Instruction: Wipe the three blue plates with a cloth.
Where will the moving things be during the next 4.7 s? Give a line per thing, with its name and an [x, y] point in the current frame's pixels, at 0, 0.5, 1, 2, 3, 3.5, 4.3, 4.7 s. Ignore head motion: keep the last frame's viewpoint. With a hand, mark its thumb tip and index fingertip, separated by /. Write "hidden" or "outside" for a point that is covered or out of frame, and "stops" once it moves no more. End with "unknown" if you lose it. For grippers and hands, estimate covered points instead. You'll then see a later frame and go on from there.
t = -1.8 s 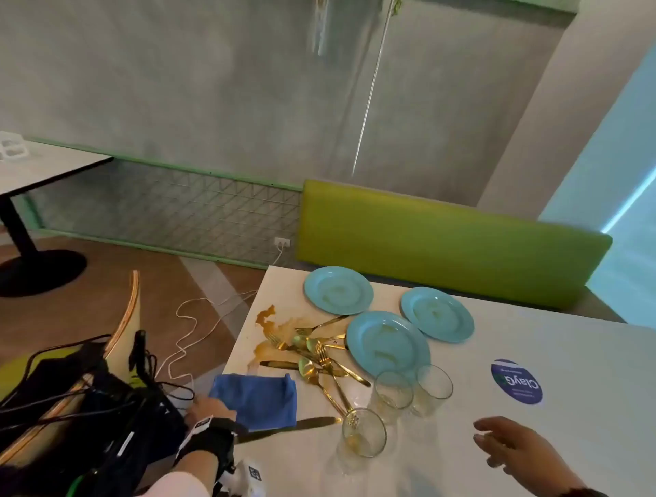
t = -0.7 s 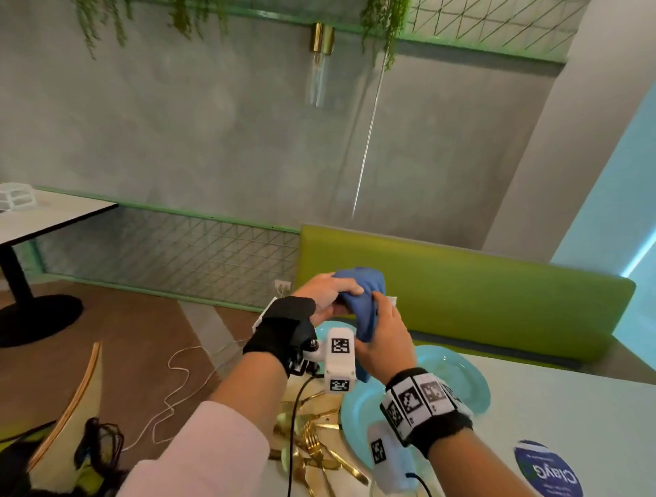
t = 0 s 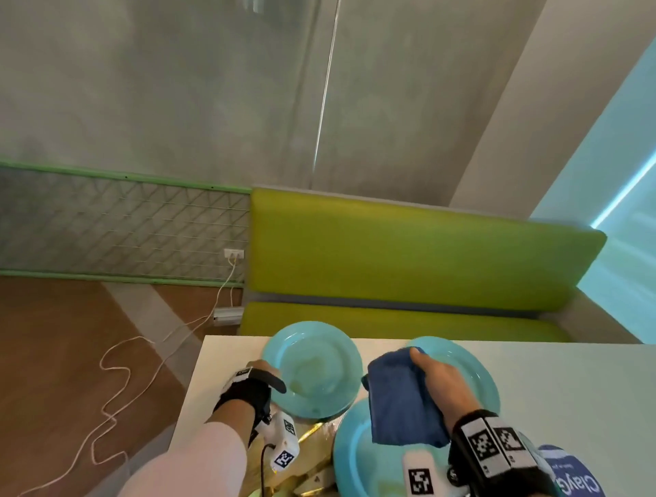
blue cloth: [402, 400] [404, 382] [374, 362] [267, 446] [312, 358] [375, 333] [370, 357] [281, 417]
light blue plate: [312, 369] [303, 357] [305, 370] [293, 381] [344, 386] [329, 401] [314, 400] [306, 379]
left hand: [278, 382]/[274, 380] [270, 342]/[268, 354] [231, 335]/[243, 335] [206, 347]/[228, 342] [270, 326]/[284, 329] [256, 345]/[274, 339] [252, 336]/[266, 332] [239, 342]/[261, 348]
right hand: [407, 353]/[402, 368] [416, 342]/[407, 351] [374, 330]/[378, 359] [287, 484]/[264, 473] [313, 379]/[304, 346] [375, 363]/[360, 328] [388, 420]/[360, 371] [290, 423]/[273, 386]

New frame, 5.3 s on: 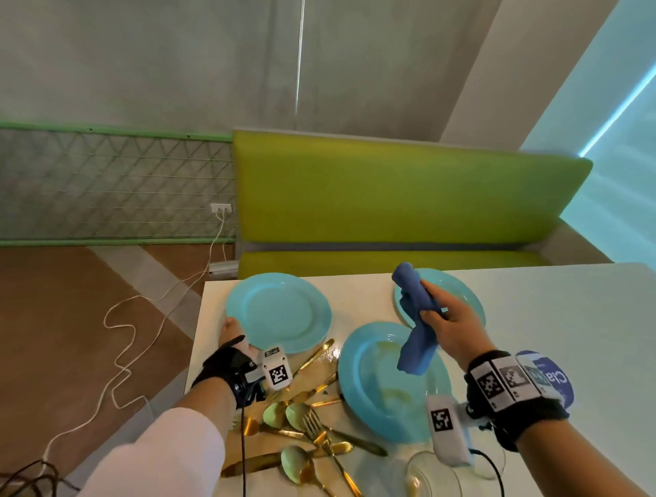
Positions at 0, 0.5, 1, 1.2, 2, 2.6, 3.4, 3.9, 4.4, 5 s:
blue cloth: [416, 318] [452, 322] [488, 340] [491, 349] [356, 331] [350, 355] [399, 331] [422, 290] [360, 278] [368, 330]
light blue plate: [394, 381] [394, 381] [394, 381] [401, 376] [393, 304] [384, 311] [374, 303] [381, 302] [374, 324] [331, 281]
left hand: [237, 319]/[242, 323] [274, 310]/[239, 320] [350, 365]/[340, 350] [355, 356]/[350, 362] [319, 268]/[326, 258] [313, 268]/[322, 256] [313, 254]/[312, 242] [322, 268]/[325, 255] [319, 281]/[326, 268] [265, 259]/[272, 250]
right hand: [427, 315]/[417, 281] [458, 318]/[459, 290] [496, 332]/[499, 311] [501, 338]/[505, 322] [366, 363]/[348, 348] [380, 388]/[354, 373] [412, 365]/[396, 353] [430, 294]/[420, 275] [367, 279]/[362, 253] [382, 348]/[362, 340]

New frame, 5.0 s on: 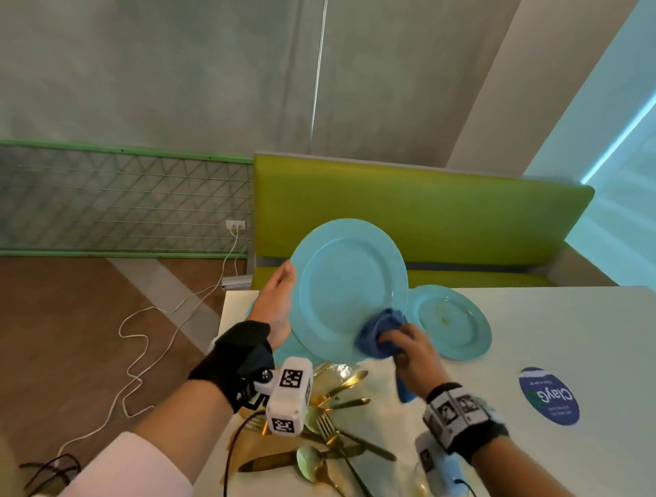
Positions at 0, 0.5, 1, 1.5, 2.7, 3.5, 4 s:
blue cloth: [380, 336] [420, 298] [430, 323] [454, 329] [553, 377] [405, 274] [391, 279]
light blue plate: [347, 290] [318, 315] [292, 325] [286, 331] stops
light blue plate: [447, 322] [447, 322] [447, 322] [447, 322] [451, 316] [411, 294] [363, 327]
left hand: [291, 267]/[296, 260] [265, 305]/[273, 318] [251, 315]/[256, 333] [270, 305]/[237, 328] [426, 324]/[419, 325] [345, 251]/[353, 245] [303, 277]/[315, 272]
right hand: [394, 353]/[375, 345] [431, 295]/[423, 271] [440, 319]/[430, 297] [461, 324]/[455, 303] [562, 374]/[555, 349] [402, 283]/[404, 266] [391, 302]/[387, 281]

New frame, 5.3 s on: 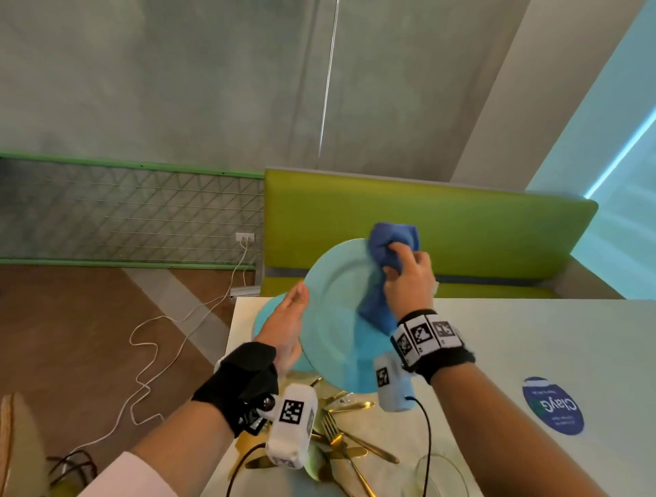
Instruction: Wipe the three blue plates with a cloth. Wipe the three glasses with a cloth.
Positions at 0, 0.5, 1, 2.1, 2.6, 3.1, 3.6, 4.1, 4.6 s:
blue cloth: [387, 261] [323, 342] [320, 294] [335, 349] [409, 354] [424, 378] [462, 409] [513, 492] outside
light blue plate: [359, 316] [343, 298] [354, 303] [313, 320] [300, 326] stops
left hand: [309, 279]/[311, 274] [284, 273]/[296, 267] [296, 274]/[311, 276] [274, 306]/[293, 312] [279, 314]/[270, 334] [286, 319]/[260, 340] [304, 338]/[295, 334] outside outside
right hand: [392, 267]/[389, 244] [343, 365]/[323, 360] [327, 318]/[312, 301] [343, 340]/[331, 320] [415, 343]/[418, 331] [434, 362]/[432, 352] [481, 384]/[470, 389] [517, 480]/[497, 457] outside

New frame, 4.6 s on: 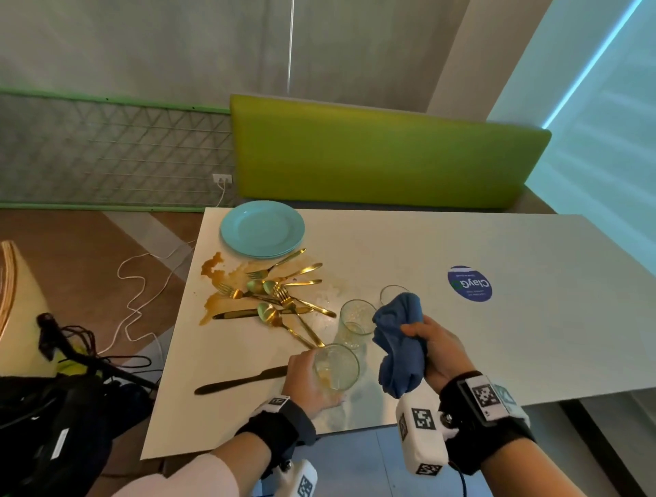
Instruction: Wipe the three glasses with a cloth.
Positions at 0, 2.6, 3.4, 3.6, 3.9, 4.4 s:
blue cloth: [400, 343] [319, 253] [312, 213] [343, 187] [362, 192] [322, 230]
clear drinking glass: [335, 371] [302, 264] [294, 218] [286, 217] [294, 209] [326, 233]
left hand: [352, 399]/[328, 352] [284, 277]/[304, 257] [305, 225]/[303, 193] [295, 235]/[280, 193] [302, 224]/[289, 185] [311, 242]/[333, 221]
right hand: [400, 330]/[394, 316] [300, 272]/[293, 270] [319, 234]/[322, 215] [345, 212]/[353, 198] [364, 209]/[361, 204] [320, 255]/[308, 244]

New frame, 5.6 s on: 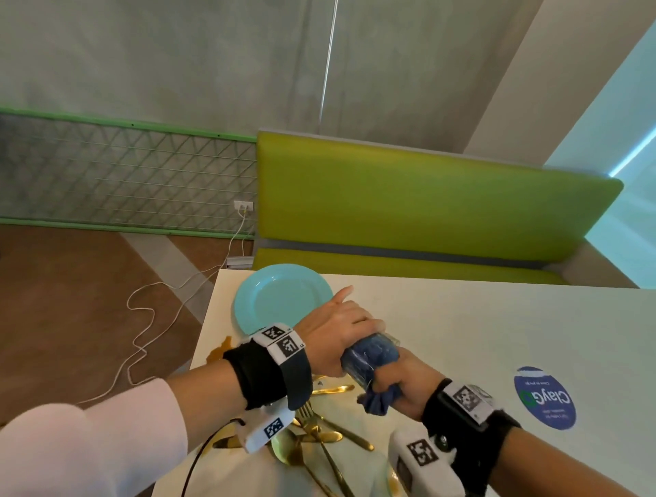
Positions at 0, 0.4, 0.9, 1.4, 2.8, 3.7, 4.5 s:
blue cloth: [373, 369] [376, 350] [471, 338] [477, 359] [487, 445] [409, 447] [392, 407]
clear drinking glass: [366, 357] [381, 343] [388, 304] [375, 290] [371, 297] stops
clear drinking glass: [394, 480] [394, 480] [394, 480] hidden [403, 475] [400, 448] [392, 411]
left hand: [349, 379]/[379, 332] [366, 386]/[383, 342] [393, 344]/[374, 298] [382, 316]/[353, 284] outside/[396, 436] outside/[428, 443] [376, 451]/[406, 401]
right hand: [373, 397]/[349, 371] [390, 366]/[366, 354] [470, 344]/[462, 338] [475, 365]/[467, 355] [490, 420]/[473, 413] [407, 482]/[381, 453] [389, 436]/[367, 412]

